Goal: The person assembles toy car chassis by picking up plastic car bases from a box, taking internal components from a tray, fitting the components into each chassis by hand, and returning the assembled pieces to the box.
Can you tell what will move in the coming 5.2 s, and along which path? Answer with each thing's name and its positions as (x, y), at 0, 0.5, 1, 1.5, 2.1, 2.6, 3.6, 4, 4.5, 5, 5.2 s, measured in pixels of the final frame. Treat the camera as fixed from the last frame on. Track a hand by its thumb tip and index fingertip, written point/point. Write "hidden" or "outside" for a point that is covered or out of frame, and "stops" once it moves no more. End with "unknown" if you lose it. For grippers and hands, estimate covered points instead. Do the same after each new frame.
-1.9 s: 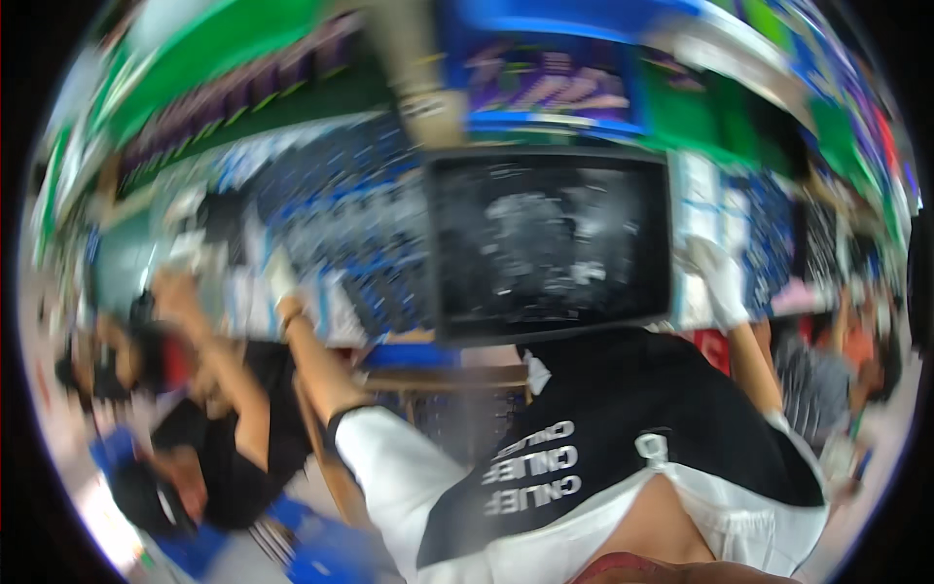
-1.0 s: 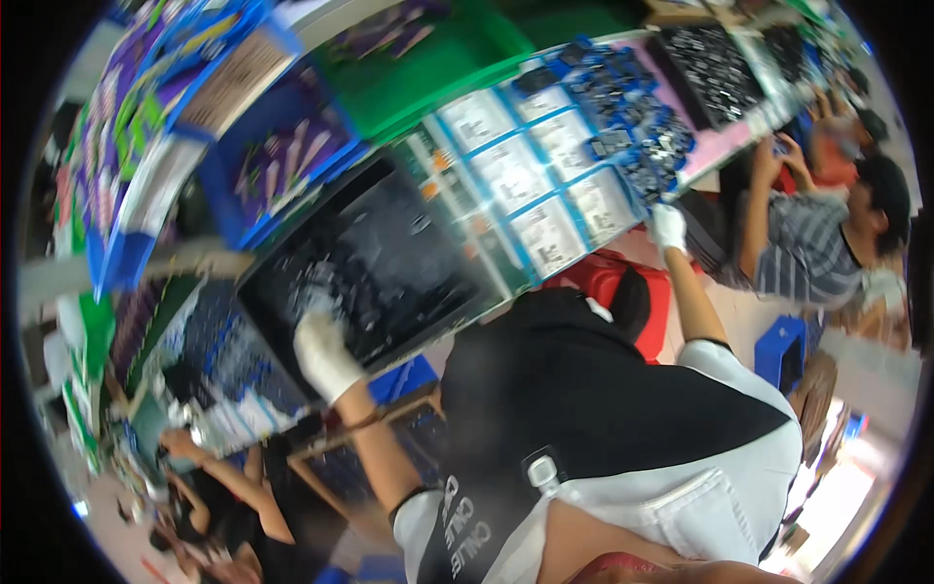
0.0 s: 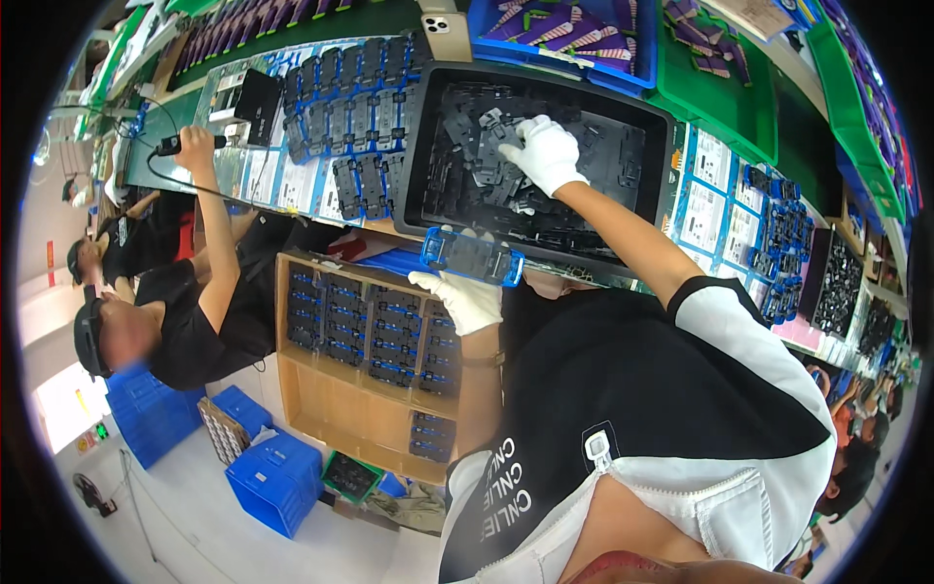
blue toy car body: (473, 257) (475, 247) (488, 243) (491, 225) (506, 223) (508, 218) (521, 205) (516, 201) (516, 197) (510, 199) (510, 205)
black plastic chassis plate: hidden (541, 161) (529, 160) (491, 228) (506, 223) (511, 220) (521, 205) (518, 205) (517, 200) (511, 202) (512, 208)
left hand: (404, 279)/(443, 229) (406, 258)/(449, 213) (417, 255)/(463, 212) (441, 234)/(477, 196) (486, 211)/(488, 191) (484, 203)/(486, 185) (519, 185)/(508, 169) (466, 162)/(479, 154) (459, 163)/(474, 158) (487, 180)/(490, 168) (493, 188)/(491, 174)
right hand: (504, 150)/(523, 137) (547, 157)/(533, 152) (532, 179)/(538, 142) (520, 263)/(510, 219) (543, 243)/(540, 197) (550, 233)/(535, 205) (549, 204)/(535, 192) (568, 194)/(555, 176) (550, 213)/(547, 199) (558, 206)/(548, 197) (562, 213)/(549, 201)

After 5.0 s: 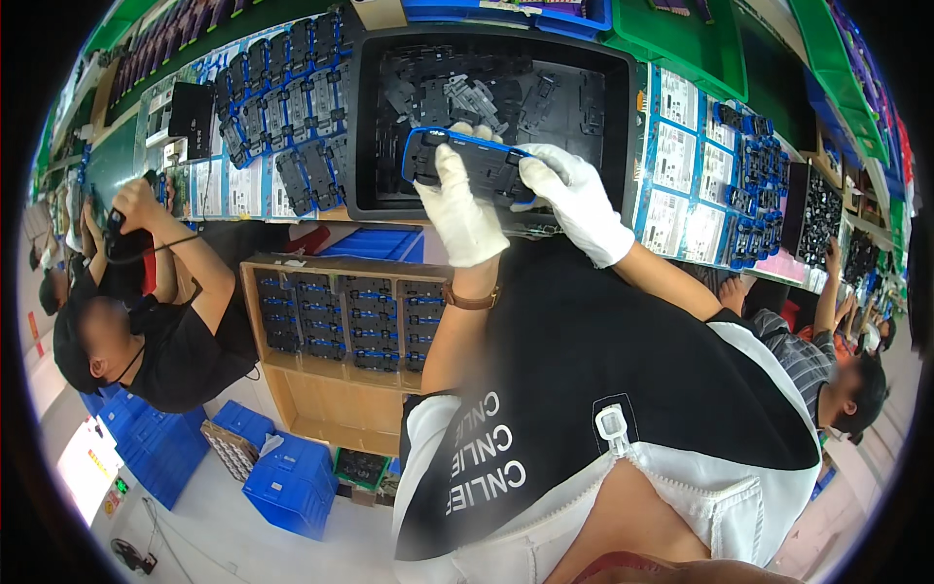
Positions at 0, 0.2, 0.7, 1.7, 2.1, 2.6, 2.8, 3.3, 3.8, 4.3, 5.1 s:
blue toy car body: (470, 165) (471, 170) (476, 175) (289, 184) (285, 184) (277, 186) stops
black plastic chassis plate: (471, 168) (473, 173) (477, 178) (289, 184) (285, 184) (277, 186) stops
blue toy car body: hidden hidden hidden hidden hidden (728, 248) (677, 184) (461, 191) (450, 203) (448, 205) (465, 205)
black plastic chassis plate: hidden hidden hidden hidden hidden hidden hidden hidden (506, 105) (517, 107) (539, 122)
left hand: (441, 148)/(444, 133) (450, 156)/(446, 140) (445, 161)/(437, 147) (294, 223)/(272, 192) (254, 190)/(247, 193) (437, 133)/(433, 114) (575, 169)/(585, 147) (396, 218)/(433, 162) (383, 220)/(426, 178) (379, 223)/(423, 180) (391, 218)/(437, 176)
right hand: (525, 166)/(512, 157) (530, 173)/(513, 161) (515, 190)/(506, 165) (629, 148)/(617, 142) (722, 247)/(707, 247) (725, 265)/(716, 274) (700, 215)/(692, 216) (512, 121)/(521, 123) (495, 98)/(508, 103) (524, 104)/(521, 112) (550, 117)/(539, 100)

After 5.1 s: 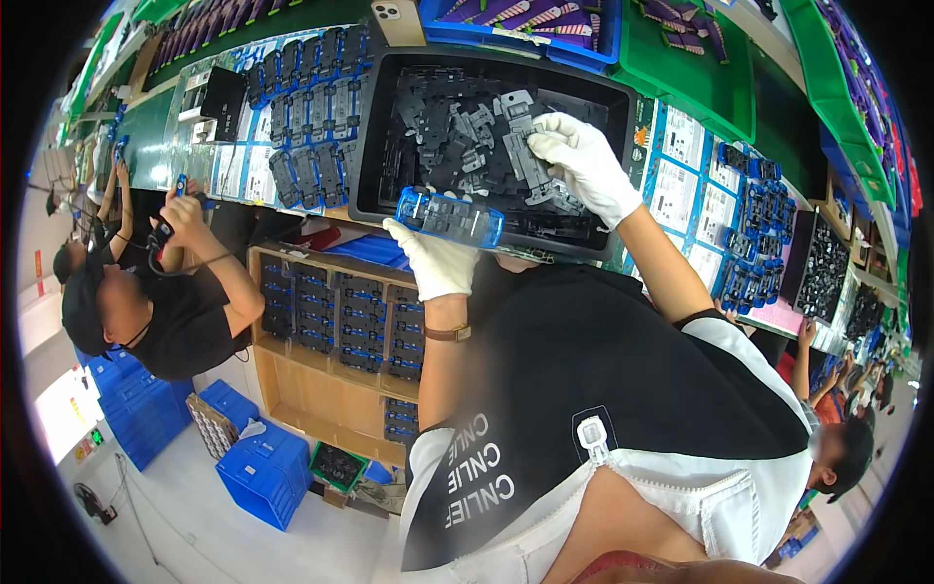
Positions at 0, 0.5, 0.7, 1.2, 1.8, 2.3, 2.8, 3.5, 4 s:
blue toy car body: (450, 218) (456, 220) (462, 223) (480, 227) (485, 220) (486, 197) (482, 195) (470, 178) (244, 197)
black plastic chassis plate: (525, 146) (536, 151) (533, 155) (518, 158) (519, 182) (488, 197) (485, 194) (472, 180) (243, 195)
left hand: (380, 221)/(428, 188) (380, 222)/(431, 186) (388, 220)/(444, 188) (405, 210)/(465, 179) (409, 202)/(468, 176) (427, 196)/(455, 175) (464, 175)/(475, 160) (462, 166)/(466, 153) (249, 188)/(241, 189)
right hand: (535, 142)/(529, 126) (547, 156)/(535, 134) (554, 147)/(547, 128) (536, 169)/(553, 147) (529, 204)/(515, 165) (506, 231)/(512, 175) (514, 215)/(522, 162) (524, 193)/(517, 178) (576, 155)/(572, 139)

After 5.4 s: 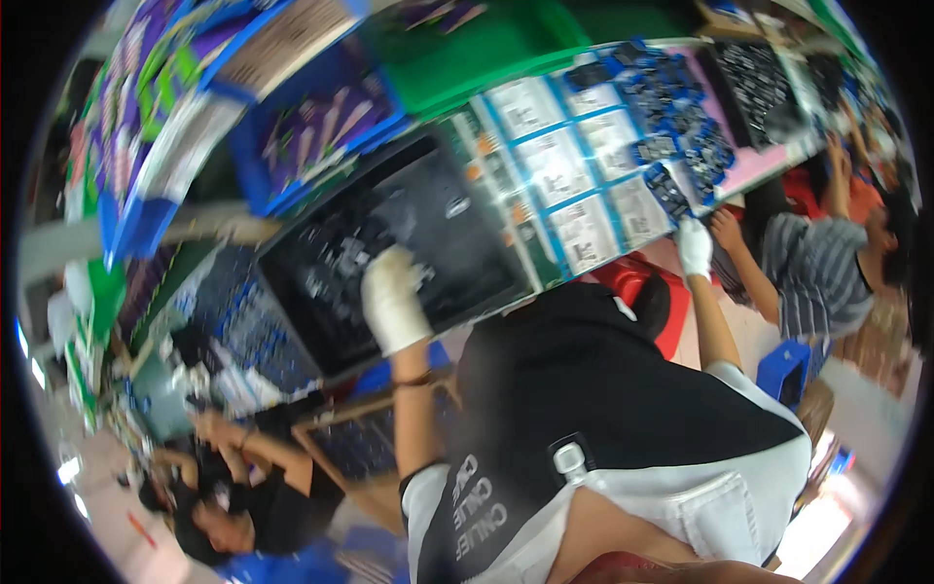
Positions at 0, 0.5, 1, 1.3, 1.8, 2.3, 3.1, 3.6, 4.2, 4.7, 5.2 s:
blue toy car body: (668, 194) (395, 303) (375, 351) (377, 343) (380, 331) (402, 312) (439, 282) (439, 272) (424, 274) (423, 276) (421, 281)
black plastic chassis plate: hidden hidden hidden (428, 236) (420, 260) hidden hidden (453, 246) (418, 270) (425, 277) (423, 282)
left hand: (404, 271)/(404, 254) (344, 347)/(367, 283) (332, 383)/(352, 336) (331, 373)/(354, 325) (320, 359)/(354, 293) (336, 308)/(385, 259) (375, 276)/(426, 234) (369, 287)/(412, 225) (420, 265)/(411, 243) (385, 272)/(394, 249) (381, 276)/(391, 258)
right hand: (682, 220)/(681, 228) (451, 279)/(429, 269) (402, 258)/(390, 238) (433, 230)/(443, 228) (434, 265)/(444, 266) (478, 250)/(472, 240) (475, 271)/(452, 235) (506, 283)/(487, 236) (461, 302)/(434, 274) (460, 307)/(453, 256) (459, 297)/(452, 255)

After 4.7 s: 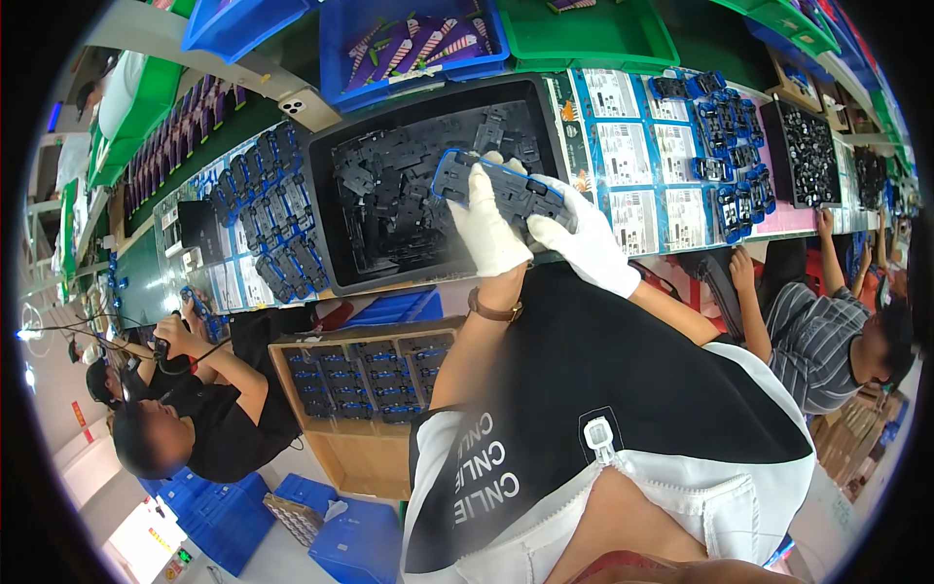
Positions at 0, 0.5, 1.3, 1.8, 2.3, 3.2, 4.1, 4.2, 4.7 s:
blue toy car body: (501, 190) (499, 193) (271, 268) (243, 236) stops
black plastic chassis plate: (502, 191) (501, 194) (270, 266) (243, 236) stops
blue toy car body: hidden hidden hidden hidden (726, 227) (486, 209) (412, 258) (413, 257) (422, 243)
black plastic chassis plate: hidden hidden hidden hidden hidden hidden (437, 199) (432, 202) (413, 246)
left hand: (467, 171)/(480, 157) (466, 171)/(478, 162) (260, 262)/(258, 266) (253, 247)/(250, 241) (230, 229)/(233, 231) (451, 222)/(466, 180) (352, 282)/(390, 235) (354, 278)/(391, 231) (383, 273)/(393, 223)
right hand: (533, 224)/(534, 181) (537, 213)/(531, 181) (476, 179)/(479, 157) (632, 144)/(625, 146) (731, 243)/(715, 252) (545, 230)/(538, 219) (455, 209)/(430, 167) (453, 217)/(427, 173) (444, 269)/(418, 222)

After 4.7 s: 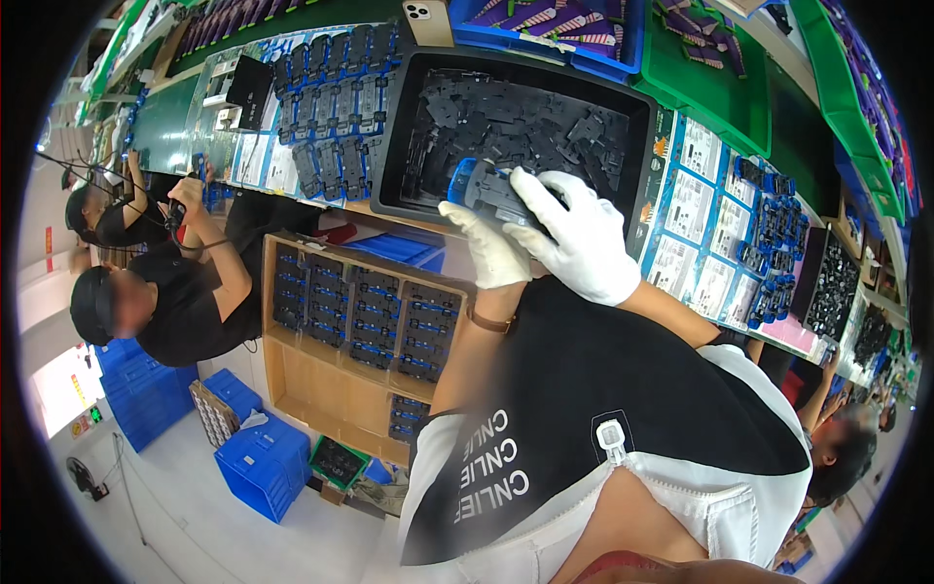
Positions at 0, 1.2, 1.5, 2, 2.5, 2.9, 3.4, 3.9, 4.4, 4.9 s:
blue toy car body: (499, 197) (514, 190) (512, 193) (518, 191) (522, 190) (489, 182) (451, 182) (390, 151) (392, 152) (377, 154)
black plastic chassis plate: (504, 196) (516, 193) (513, 195) (518, 192) (521, 191) (490, 184) (452, 183) (392, 151) (394, 153) (378, 153)
left hand: (449, 208)/(476, 165) (488, 175)/(506, 162) (487, 177)/(508, 164) (492, 174)/(506, 155) (466, 169)/(488, 159) (479, 169)/(474, 160) (461, 179)/(452, 157) (397, 160)/(386, 150) (400, 165)/(387, 149) (383, 158)/(371, 150)
right hand: (521, 231)/(523, 175) (559, 213)/(549, 184) (572, 194)/(551, 183) (568, 208)/(557, 182) (551, 213)/(551, 184) (516, 200)/(520, 178) (423, 157)/(436, 151) (373, 127)/(381, 119) (372, 129)/(378, 123) (352, 127)/(360, 123)

